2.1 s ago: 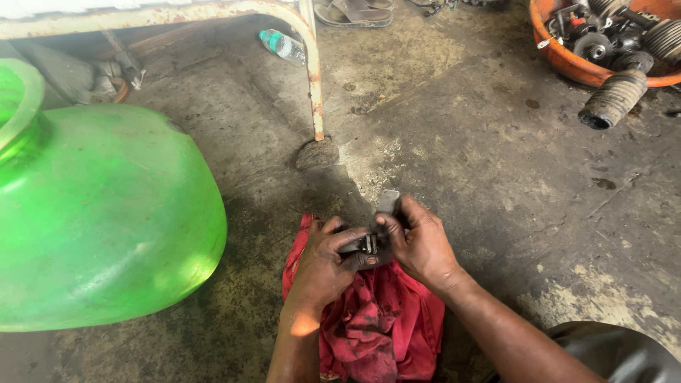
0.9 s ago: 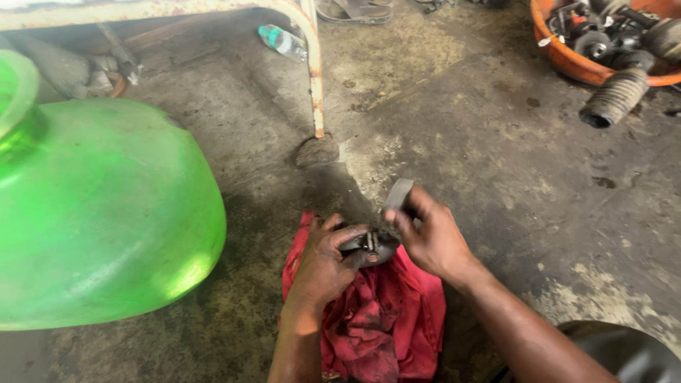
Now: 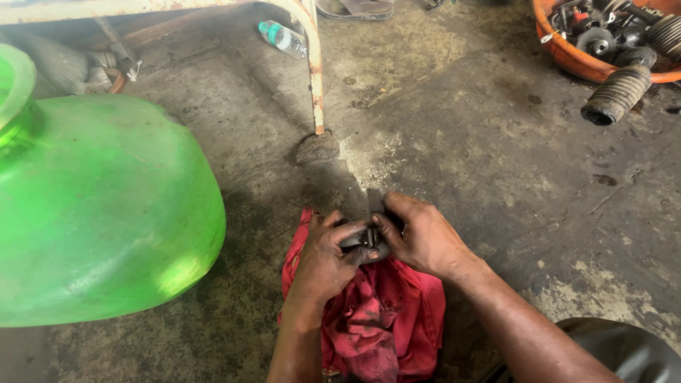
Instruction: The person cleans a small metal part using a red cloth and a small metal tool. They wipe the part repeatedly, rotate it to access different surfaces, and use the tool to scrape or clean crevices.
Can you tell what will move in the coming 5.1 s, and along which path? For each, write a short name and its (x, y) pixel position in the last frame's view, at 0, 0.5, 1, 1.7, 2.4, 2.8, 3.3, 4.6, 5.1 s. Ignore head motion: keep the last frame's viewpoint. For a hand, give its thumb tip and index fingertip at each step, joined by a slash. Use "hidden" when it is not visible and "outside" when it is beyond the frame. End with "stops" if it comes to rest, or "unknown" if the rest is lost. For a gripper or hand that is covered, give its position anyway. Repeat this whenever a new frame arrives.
round grey metal part: (367, 240) (370, 236) (367, 228) (366, 230) (366, 227) (368, 227) (363, 227) (364, 225) (379, 229)
flat grey scraping tool: (375, 204) (413, 205) (394, 216) (384, 215) (380, 211) (378, 213) (376, 214) (376, 221) (393, 220)
left hand: (376, 259)/(369, 222) (375, 246)/(365, 214) (361, 239)/(362, 201) (361, 241)/(363, 203) (361, 239)/(362, 199) (364, 235)/(358, 199) (363, 238)/(362, 200) (357, 241)/(355, 201) (386, 236)/(373, 206)
right hand: (380, 223)/(387, 212) (397, 206)/(405, 196) (390, 218)/(394, 216) (389, 225)/(388, 221) (385, 225)/(396, 229) (391, 243)/(393, 241) (385, 226)/(393, 227) (380, 232)/(376, 225) (403, 235)/(412, 228)

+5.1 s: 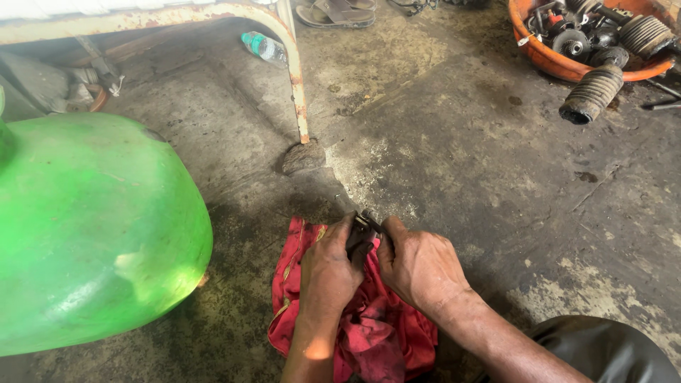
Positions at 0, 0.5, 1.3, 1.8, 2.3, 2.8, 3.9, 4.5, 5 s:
round grey metal part: (361, 234) (366, 236) (333, 233) (358, 250) (353, 256) (352, 249) (347, 254) stops
flat grey scraping tool: (373, 224) (378, 224) (393, 212) (375, 208) (368, 215) (383, 210) (371, 233) (368, 233) (364, 234)
left hand: (367, 241)/(354, 212) (372, 247)/(364, 223) (334, 245)/(325, 216) (341, 266)/(353, 231) (358, 274)/(354, 239) (338, 272)/(351, 237) (363, 268)/(367, 231) (365, 270)/(372, 226) (370, 273)/(366, 226)
right hand: (383, 239)/(393, 232) (387, 234)/(394, 231) (414, 211)/(390, 199) (373, 214)/(371, 194) (369, 224)/(366, 182) (381, 207)/(380, 182) (380, 235)/(380, 231) (372, 235)/(374, 230) (374, 246)/(362, 235)

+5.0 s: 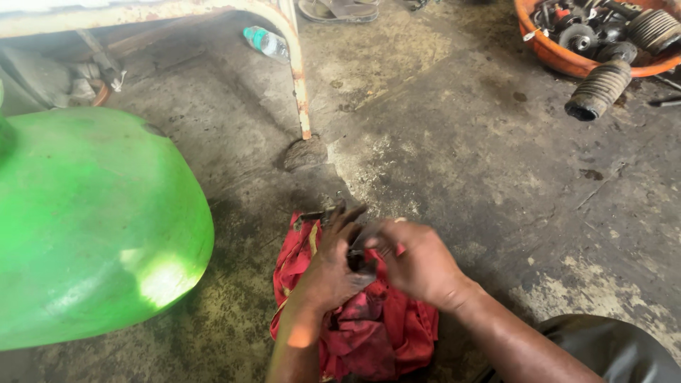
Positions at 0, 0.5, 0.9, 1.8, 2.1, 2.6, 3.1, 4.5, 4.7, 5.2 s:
round grey metal part: (355, 256) (347, 253) (350, 253) (352, 250) (352, 250) (351, 251) (341, 253) (309, 288) stops
flat grey scraping tool: (371, 234) (371, 228) (369, 228) (378, 216) (377, 219) (378, 219) (406, 198) hidden hidden hidden
stained red cloth: (363, 310) (363, 310) (363, 310) (363, 310) (363, 310) (363, 310) (363, 310) (384, 296) (385, 298) (376, 306)
left hand: (377, 274)/(373, 226) (366, 265)/(363, 236) (366, 267)/(362, 235) (370, 260)/(359, 219) (368, 263)/(360, 217) (368, 263)/(357, 218) (368, 261)/(342, 221) (347, 230)/(339, 228) (378, 250)/(357, 223) (334, 237)/(335, 239)
right hand: (381, 246)/(369, 235) (378, 231)/(376, 213) (374, 232)/(371, 217) (379, 227)/(376, 210) (375, 226)/(376, 214) (372, 228)/(372, 215) (395, 208)/(403, 191) (370, 245)/(383, 226) (371, 239)/(372, 240) (365, 237)/(341, 246)

